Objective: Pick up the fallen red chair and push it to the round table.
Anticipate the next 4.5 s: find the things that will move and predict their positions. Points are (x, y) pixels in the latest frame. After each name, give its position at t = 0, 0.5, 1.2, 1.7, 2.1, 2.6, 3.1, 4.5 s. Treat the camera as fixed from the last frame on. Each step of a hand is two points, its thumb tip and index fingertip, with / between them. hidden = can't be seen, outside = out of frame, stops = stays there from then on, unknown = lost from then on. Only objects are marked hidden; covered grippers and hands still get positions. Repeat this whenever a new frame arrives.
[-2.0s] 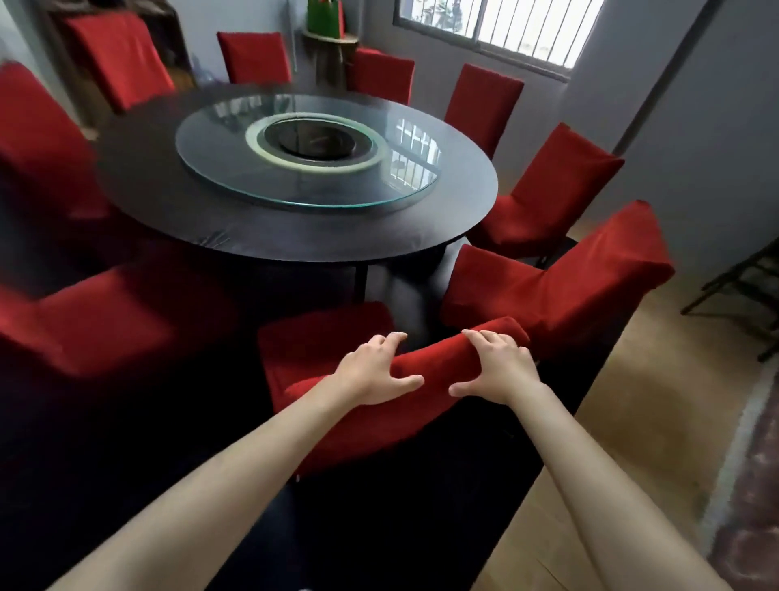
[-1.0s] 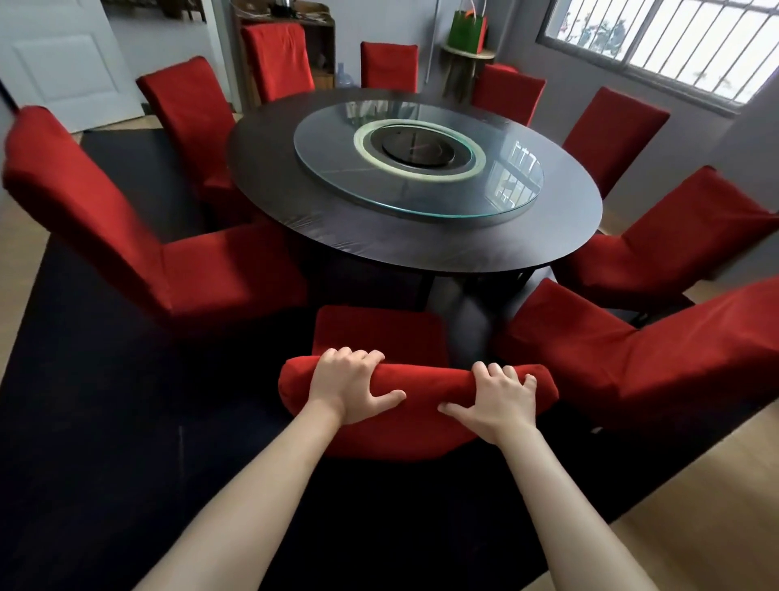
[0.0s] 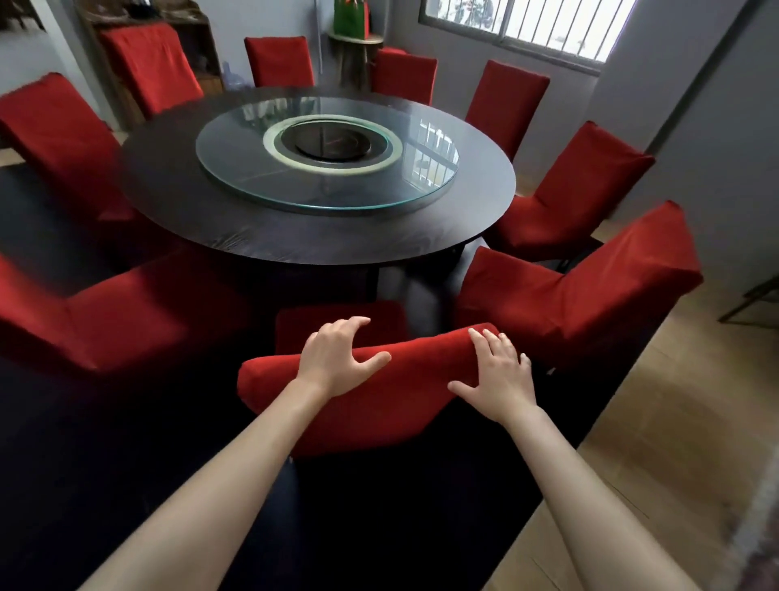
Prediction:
left hand: (387, 351)/(366, 316) (543, 337)/(524, 302) (675, 286)/(653, 265) (714, 251)/(695, 234) (727, 239)/(702, 227) (703, 225)/(677, 217) (671, 224)/(645, 219) (680, 241)/(653, 257)
right hand: (446, 379)/(474, 324) (589, 362)/(618, 316) (714, 304)/(738, 271) (735, 268)/(756, 243) (753, 257)/(758, 229) (715, 230)/(709, 202) (690, 230)/(666, 203) (683, 241)/(646, 226)

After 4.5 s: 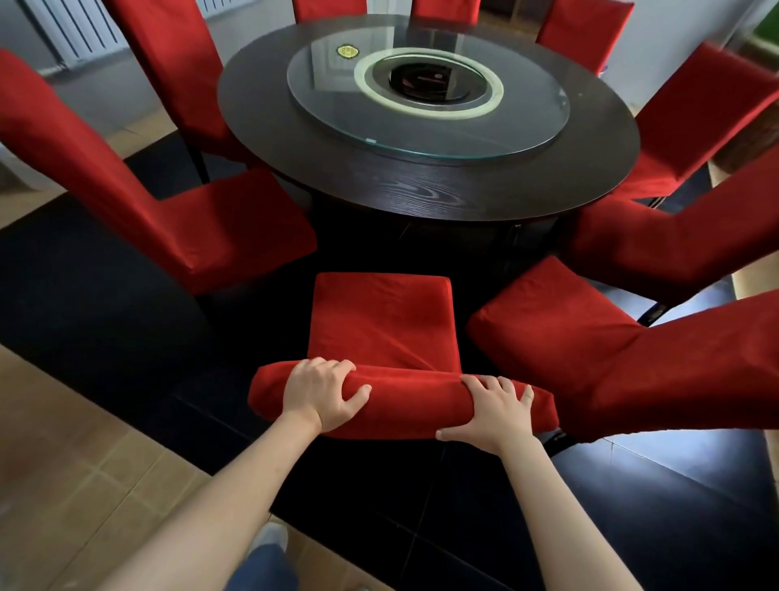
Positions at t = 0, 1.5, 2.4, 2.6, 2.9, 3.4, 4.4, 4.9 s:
red covered chair: (396, 372) (362, 329) (515, 335) stops
left hand: (367, 381)/(350, 369) (304, 302)/(306, 293) (384, 335)/(382, 309) (442, 369)/(437, 337) (568, 424)/(556, 380) (778, 431)/(756, 389) outside outside/(775, 285)
right hand: (433, 431)/(461, 373) (353, 362)/(398, 327) (434, 402)/(492, 349) (506, 446)/(571, 390) (644, 514)/(725, 456) outside outside outside

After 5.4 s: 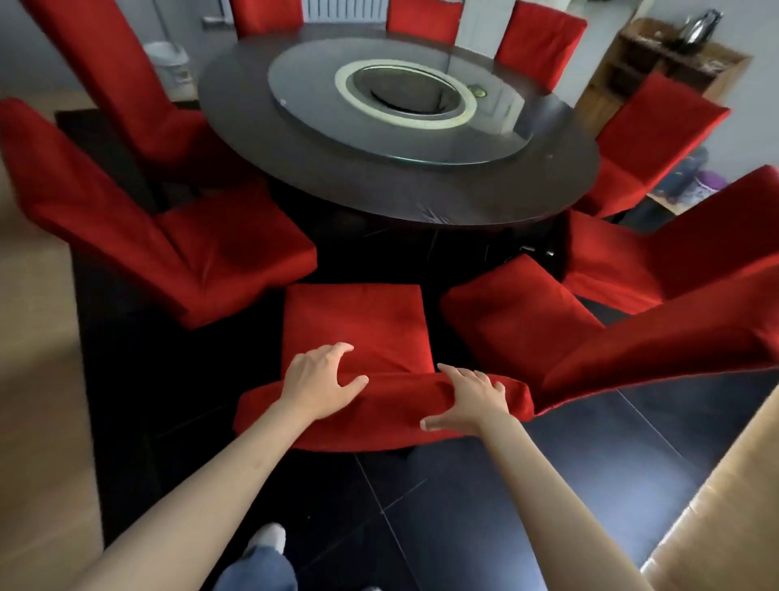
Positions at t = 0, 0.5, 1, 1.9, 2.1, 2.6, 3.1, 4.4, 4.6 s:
red covered chair: (371, 378) (371, 382) (381, 394) (384, 374) (384, 369) (385, 354) (385, 350) (372, 350) (372, 350)
left hand: (366, 373)/(349, 343) (351, 399)/(328, 374) (350, 417)/(332, 388) (349, 378)/(335, 356) (349, 368)/(336, 346) (349, 345)/(337, 326) (348, 332)/(338, 317) (643, 345)/(619, 300) (690, 328)/(663, 286)
right hand: (418, 422)/(440, 359) (414, 426)/(439, 387) (406, 447)/(441, 420) (395, 420)/(437, 377) (393, 410)/(436, 369) (390, 385)/(432, 348) (390, 376)/(433, 339) (701, 388)/(758, 319) (732, 376)/outside

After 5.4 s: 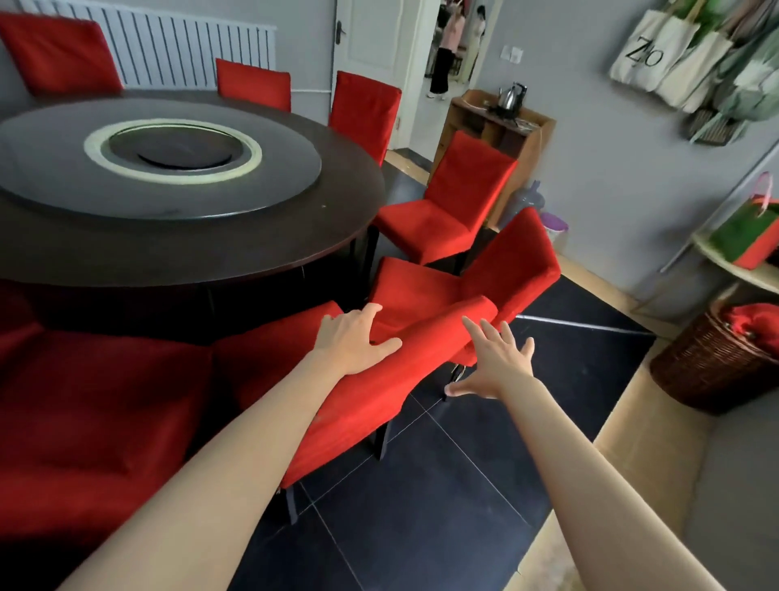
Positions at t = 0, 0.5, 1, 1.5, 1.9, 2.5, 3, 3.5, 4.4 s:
tall red covered chair: (359, 384) (359, 384) (346, 374) (347, 382) (351, 382) (350, 391) (363, 391) (365, 390) (363, 396)
left hand: (400, 336)/(379, 303) (401, 336)/(373, 312) (388, 336)/(349, 325) (379, 348)/(340, 354) (389, 352)/(350, 362) (382, 364)/(344, 366) (402, 367)/(360, 372) (409, 366)/(366, 373) (414, 363)/(372, 366)
right hand: (443, 389)/(467, 310) (445, 367)/(438, 300) (447, 360)/(420, 309) (445, 369)/(447, 346) (454, 368)/(455, 346) (452, 389)/(459, 362) (468, 389)/(478, 361) (474, 388)/(485, 360) (469, 383)/(469, 344)

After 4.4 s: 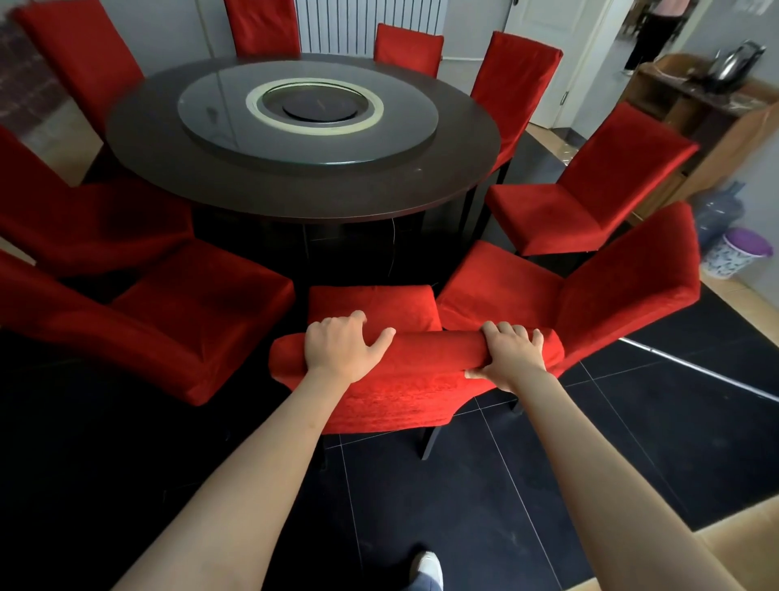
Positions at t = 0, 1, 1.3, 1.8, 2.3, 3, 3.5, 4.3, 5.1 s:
tall red covered chair: (399, 363) (357, 364) stops
left hand: (389, 324)/(359, 318) (479, 312)/(451, 294) (607, 315)/(574, 296) (696, 301)/(660, 283) (712, 266)/(678, 255) (699, 250)/(666, 245) (669, 253)/(639, 256) (661, 260)/(637, 274) (670, 266)/(650, 277)
right hand: (461, 372)/(483, 332) (556, 374)/(580, 313) (679, 372)/(701, 316) (749, 341)/(760, 290) (761, 300)/(764, 262) (733, 254)/(711, 221) (702, 245)/(668, 215) (690, 248)/(658, 232) (717, 265)/(684, 246)

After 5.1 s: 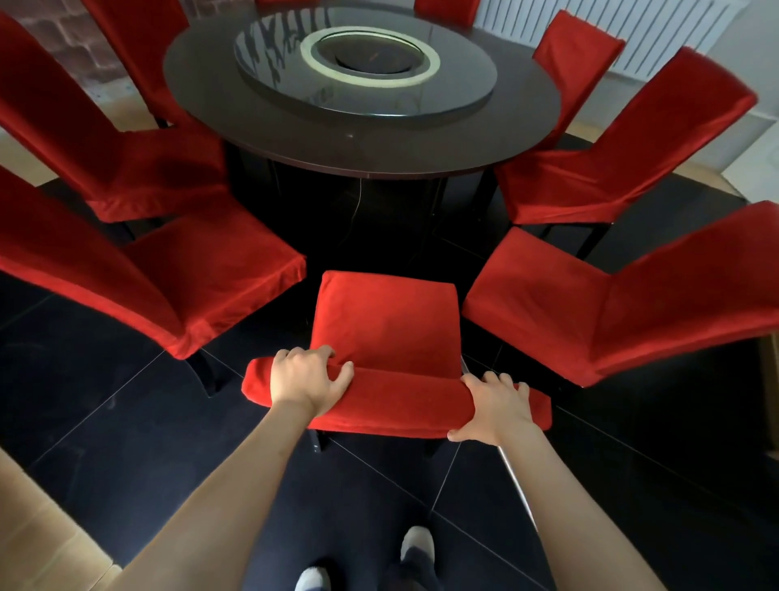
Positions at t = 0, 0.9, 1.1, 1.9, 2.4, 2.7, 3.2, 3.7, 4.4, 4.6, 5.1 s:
red covered chair: (392, 368) (393, 360) (390, 362) (353, 339) stops
left hand: (346, 360)/(328, 358) (353, 341)/(332, 331) (365, 344)/(346, 327) (654, 395)/(625, 358) outside/(763, 360) outside outside outside/(768, 232) (772, 252)/(732, 244) (765, 260)/(727, 261) outside/(737, 283)
right hand: (445, 435)/(459, 383) (447, 414)/(465, 351) (464, 421)/(493, 349) (747, 511)/outside outside outside outside outside (777, 249)/(744, 220) outside/(736, 228) outside/(746, 238)

